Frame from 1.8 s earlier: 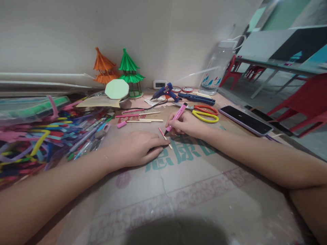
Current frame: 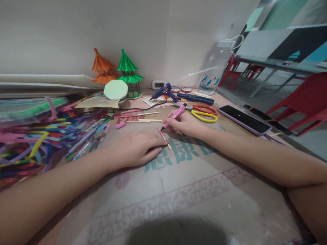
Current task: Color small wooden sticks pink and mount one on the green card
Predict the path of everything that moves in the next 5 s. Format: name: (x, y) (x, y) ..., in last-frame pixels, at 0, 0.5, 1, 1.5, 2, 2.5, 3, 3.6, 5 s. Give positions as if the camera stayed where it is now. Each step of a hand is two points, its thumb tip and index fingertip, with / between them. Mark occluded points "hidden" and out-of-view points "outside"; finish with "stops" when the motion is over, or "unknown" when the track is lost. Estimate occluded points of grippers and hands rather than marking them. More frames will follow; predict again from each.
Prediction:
left hand: (160, 149)/(168, 146) (161, 149)/(168, 146) (160, 149)/(168, 146) (161, 149)/(168, 146) (160, 149)/(168, 146) (161, 148)/(168, 144) (160, 148)/(167, 144) (158, 147)/(166, 144) (154, 134)/(163, 129)

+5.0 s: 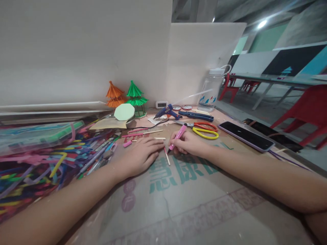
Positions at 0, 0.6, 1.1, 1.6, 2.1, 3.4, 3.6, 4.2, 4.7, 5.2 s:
left hand: (159, 153)/(167, 147) (160, 154)/(167, 150) (160, 154)/(167, 150) (160, 154)/(167, 150) (160, 154)/(167, 151) (159, 154)/(165, 152) (159, 154)/(165, 152) (159, 154)/(164, 152) (158, 154)/(166, 150) (158, 154)/(163, 153)

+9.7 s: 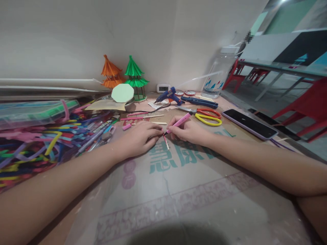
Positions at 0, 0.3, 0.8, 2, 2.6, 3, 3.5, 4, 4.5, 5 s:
right hand: (166, 128)/(170, 130) (167, 133)/(171, 135) (167, 129)/(171, 130) (170, 131)/(169, 133) (168, 131)/(169, 131) (167, 133)/(170, 131) (168, 131)/(170, 130) (168, 134)/(172, 133) stops

